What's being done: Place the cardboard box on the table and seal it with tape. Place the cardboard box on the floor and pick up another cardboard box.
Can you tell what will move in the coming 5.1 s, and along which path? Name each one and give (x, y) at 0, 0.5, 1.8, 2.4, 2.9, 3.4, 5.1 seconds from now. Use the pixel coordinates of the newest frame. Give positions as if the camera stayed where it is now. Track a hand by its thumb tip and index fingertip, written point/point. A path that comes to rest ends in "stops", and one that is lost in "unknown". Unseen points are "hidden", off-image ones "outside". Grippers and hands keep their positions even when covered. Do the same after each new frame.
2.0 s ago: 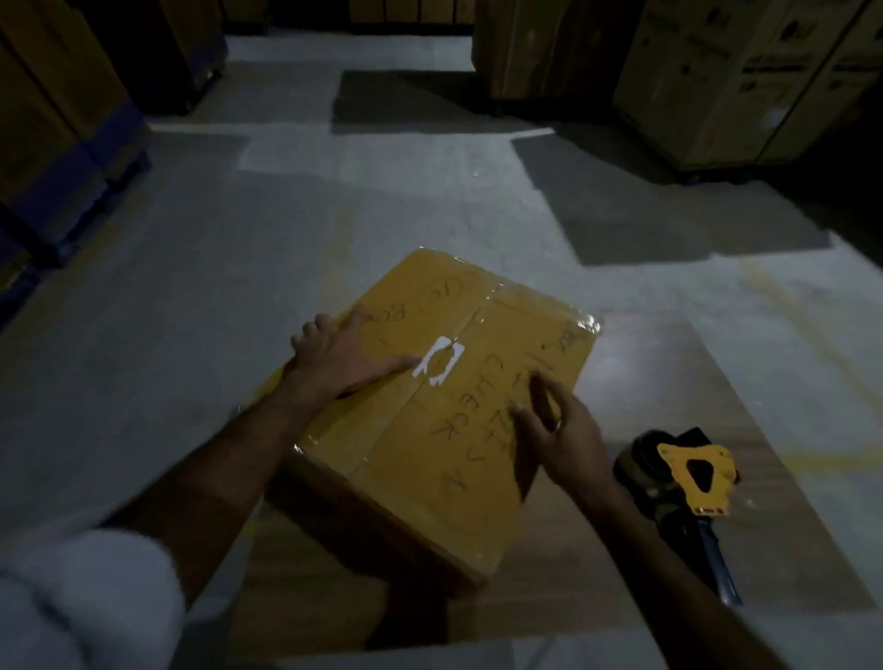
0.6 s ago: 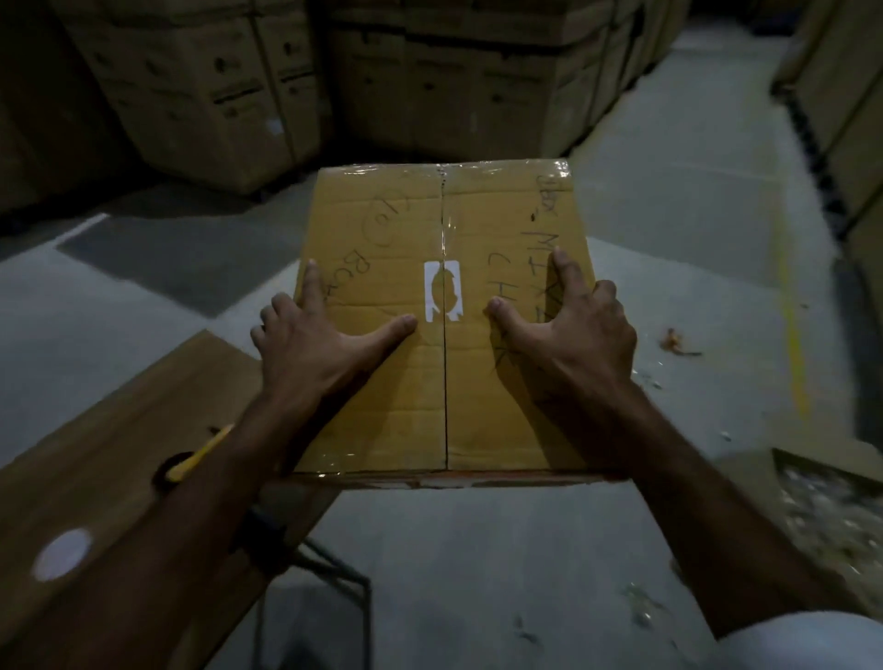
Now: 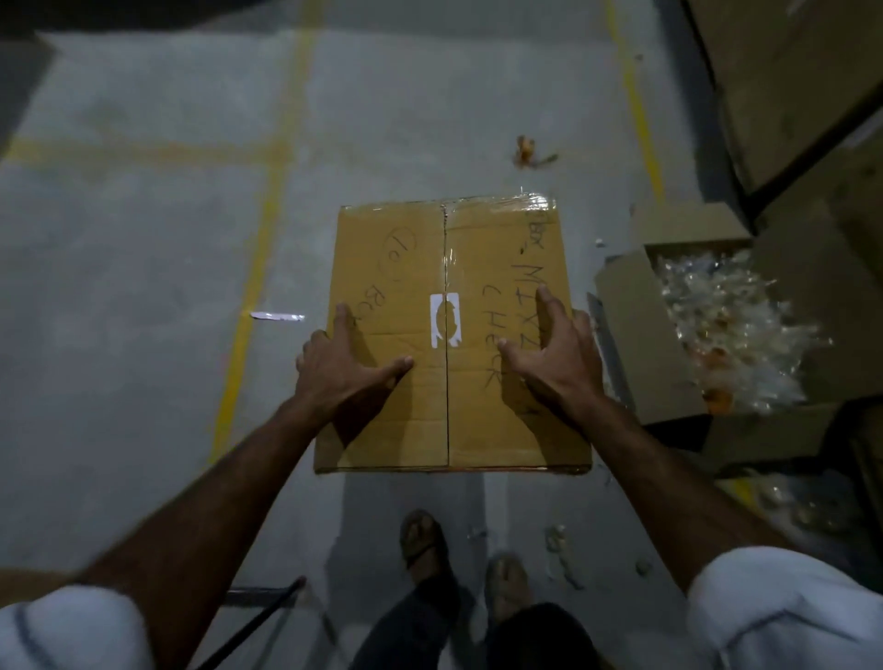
taped cardboard box with handwriting and torn white label: (450, 336) (464, 369) (443, 391) stops
left hand: (414, 353)/(336, 300) (445, 374)/(406, 347) (42, 480)/outside unknown
right hand: (501, 338)/(549, 283) (497, 378)/(519, 349) (227, 391)/(204, 317) unknown

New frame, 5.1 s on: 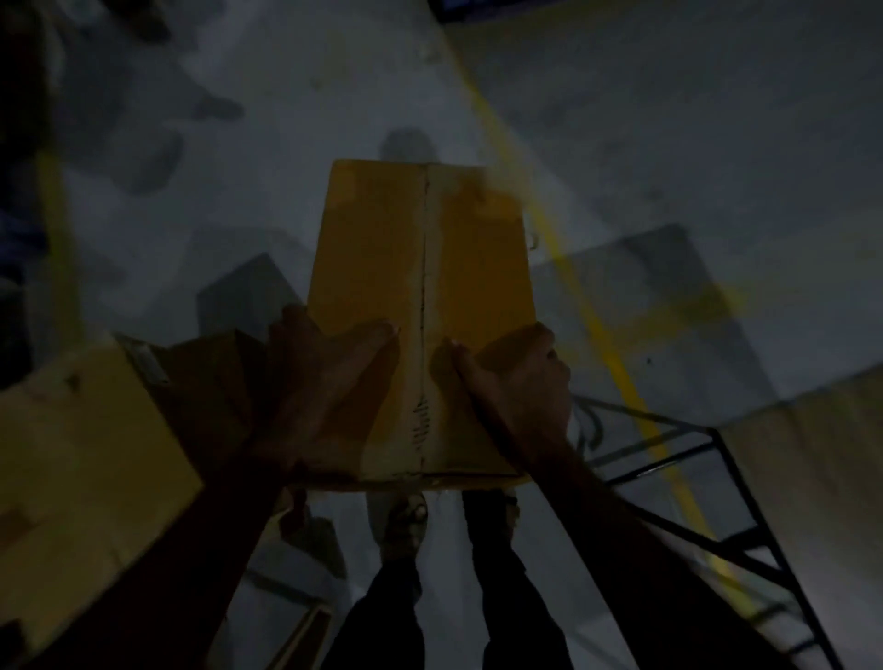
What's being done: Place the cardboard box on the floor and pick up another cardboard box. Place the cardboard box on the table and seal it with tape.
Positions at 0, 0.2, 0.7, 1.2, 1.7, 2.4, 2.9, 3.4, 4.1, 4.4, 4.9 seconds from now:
long orange-brown cardboard box: (421, 325) (482, 280) outside outside outside outside outside outside outside outside outside
left hand: (404, 316)/(322, 308) (453, 288)/(314, 241) unknown
right hand: (450, 338)/(531, 331) (551, 351)/(698, 337) unknown

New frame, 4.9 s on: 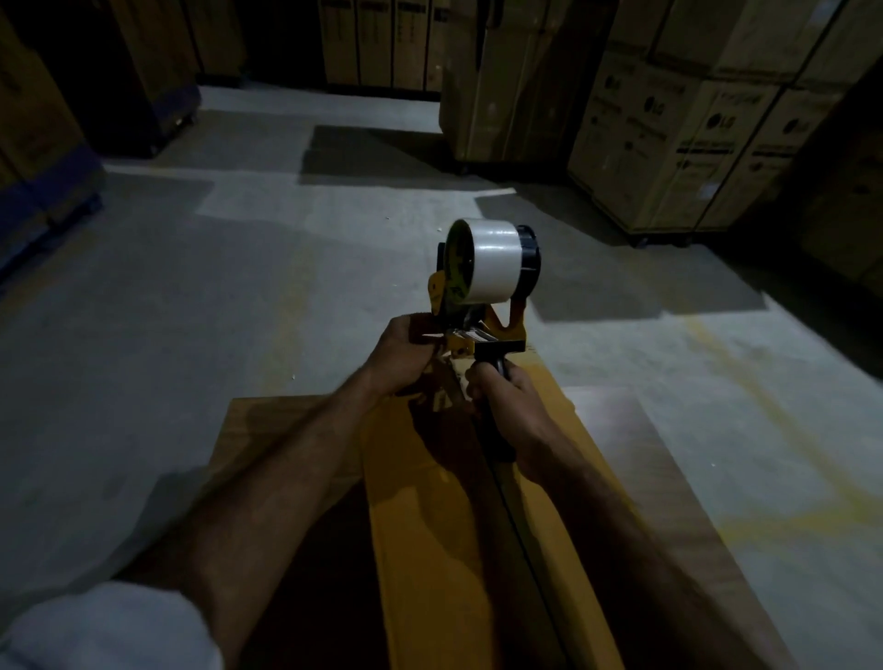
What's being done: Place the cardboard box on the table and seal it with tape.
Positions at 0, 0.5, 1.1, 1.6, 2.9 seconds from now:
long orange-brown cardboard box: (494, 518) (494, 518) (494, 518) (482, 501) (515, 575)
yellow and black tape dispenser: (486, 307) (490, 309) (474, 320) (467, 322) (498, 393)
left hand: (450, 341)/(458, 329) (437, 351)/(451, 337) (425, 357)/(438, 349) (423, 363)/(430, 384) (439, 409)/(460, 381)
right hand: (470, 369)/(466, 384) (477, 367)/(479, 385) (464, 375)/(471, 391) (461, 381)/(470, 396) (487, 466)/(489, 484)

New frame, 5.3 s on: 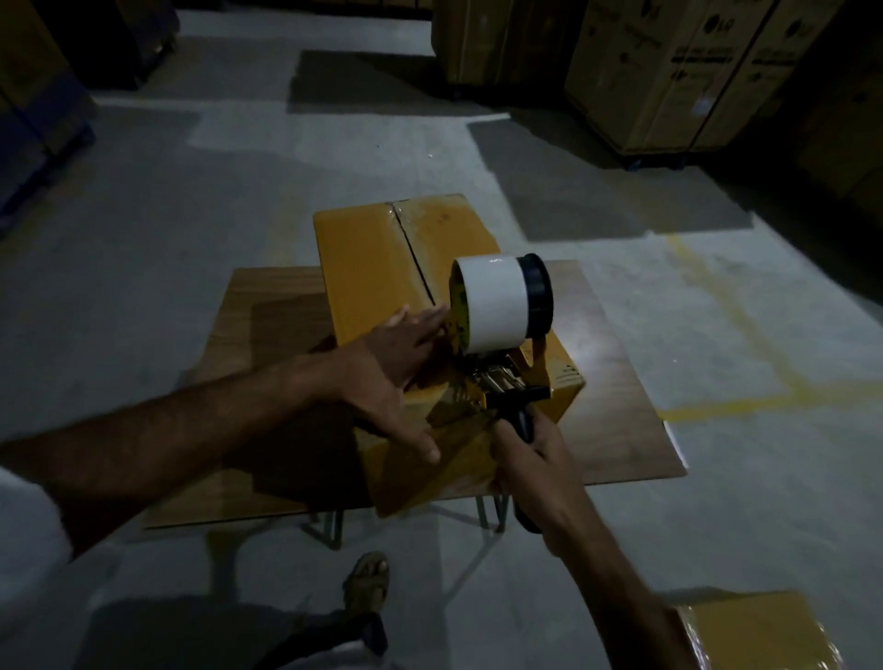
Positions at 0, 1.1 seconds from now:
long orange-brown cardboard box: (430, 332) (448, 324)
yellow and black tape dispenser: (502, 356) (536, 466)
left hand: (434, 444)/(462, 319) (463, 362)/(485, 333)
right hand: (489, 418)/(482, 419) (539, 528)/(542, 551)

